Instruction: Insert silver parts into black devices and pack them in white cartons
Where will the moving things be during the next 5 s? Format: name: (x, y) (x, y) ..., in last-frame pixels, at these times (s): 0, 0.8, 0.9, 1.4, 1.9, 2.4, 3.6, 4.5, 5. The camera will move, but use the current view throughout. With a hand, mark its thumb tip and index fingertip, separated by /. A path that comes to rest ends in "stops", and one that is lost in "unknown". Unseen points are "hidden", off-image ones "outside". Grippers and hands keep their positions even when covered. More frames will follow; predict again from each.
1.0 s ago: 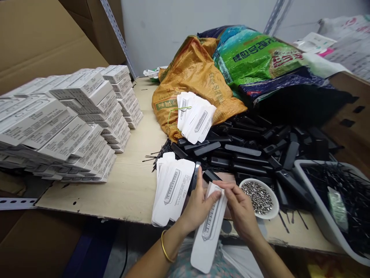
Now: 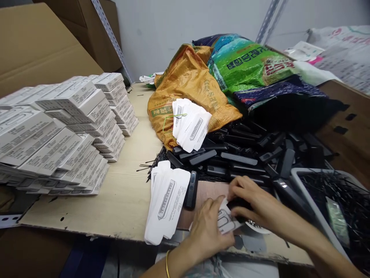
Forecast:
white printed carton: (226, 219) (215, 191) (218, 192) (211, 191) (217, 199) (124, 203) (127, 197) stops
black oblong device: (191, 190) (191, 190) (191, 190) (191, 190) (191, 190) (191, 190) (214, 197) (206, 201) (204, 200)
small silver part: hidden hidden hidden hidden hidden hidden (235, 195) (224, 209) (222, 208)
thin black stick: hidden (244, 167) (231, 188) hidden hidden hidden hidden hidden hidden
left hand: (231, 235)/(225, 197) (220, 201)/(207, 173) (223, 204)/(211, 173) (224, 204)/(212, 179) (229, 206)/(213, 181) (151, 180)/(145, 172) (213, 210)/(212, 178) (196, 188)/(198, 186) (195, 186)/(194, 183)
right hand: (234, 206)/(232, 201) (251, 169)/(249, 171) (244, 185)/(244, 192) (217, 188)/(214, 187) (225, 199)/(220, 188) (254, 205)/(253, 205) (240, 195)/(238, 191) (229, 214)/(225, 213) (226, 211)/(223, 212)

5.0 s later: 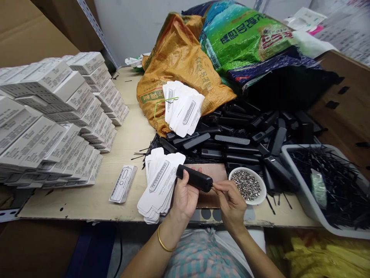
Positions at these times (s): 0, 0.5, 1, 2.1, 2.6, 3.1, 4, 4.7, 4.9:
white printed carton: (161, 180) (161, 180) (163, 177) (200, 217) (197, 226) (197, 218) (207, 190) (202, 181) (206, 183)
black oblong device: (194, 178) (215, 163) (207, 170) (207, 170) (207, 170) (207, 170) (218, 177) (204, 177) (208, 179)
thin black stick: hidden hidden hidden hidden hidden hidden hidden (226, 159) (214, 181)
left hand: (187, 169)/(187, 166) (224, 172)/(216, 157) (166, 187)/(158, 165) (204, 183)/(187, 167) unknown

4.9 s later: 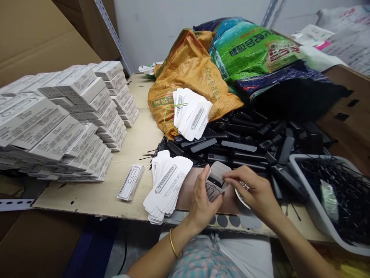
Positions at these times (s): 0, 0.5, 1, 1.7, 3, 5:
white printed carton: (216, 183) (207, 188) (210, 181) (121, 190) (112, 189) (112, 189)
black oblong device: hidden hidden hidden hidden (198, 178) (207, 172)
left hand: (220, 194)/(208, 167) (218, 197)/(202, 172) (222, 187)/(208, 169) (146, 181)/(131, 170) (189, 169)/(189, 167) (215, 172)/(207, 165)
right hand: (231, 179)/(227, 178) (209, 188)/(206, 184) (218, 183)/(211, 171) (244, 177)/(242, 175) (224, 187)/(223, 187) (245, 183)/(243, 181)

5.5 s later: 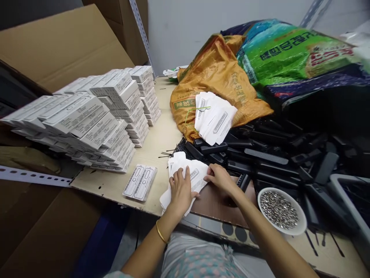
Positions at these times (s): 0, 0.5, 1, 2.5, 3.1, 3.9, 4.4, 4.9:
white printed carton: (194, 177) (219, 213) (231, 220) (237, 195) (239, 187) (245, 198) (244, 200) (241, 197)
black oblong device: (242, 185) (242, 185) hidden (260, 184) (239, 186) hidden hidden hidden
left hand: (194, 191)/(188, 166) (224, 192)/(229, 183) (235, 193)/(219, 176) (240, 207)/(232, 179) (243, 198)/(227, 170) (255, 216)/(240, 182) (256, 210)/(234, 176) (248, 203)/(233, 175)
right hand: (206, 177)/(208, 177) (238, 180)/(240, 181) (242, 182)/(239, 179) (264, 183)/(262, 173) (245, 162)/(245, 163) (249, 186)/(245, 185) (238, 204)/(236, 192) (238, 203)/(236, 189)

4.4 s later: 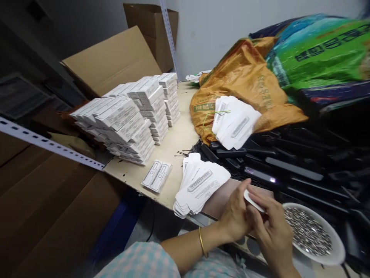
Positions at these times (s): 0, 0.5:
left hand: (269, 218)/(247, 180) (260, 209)/(246, 179)

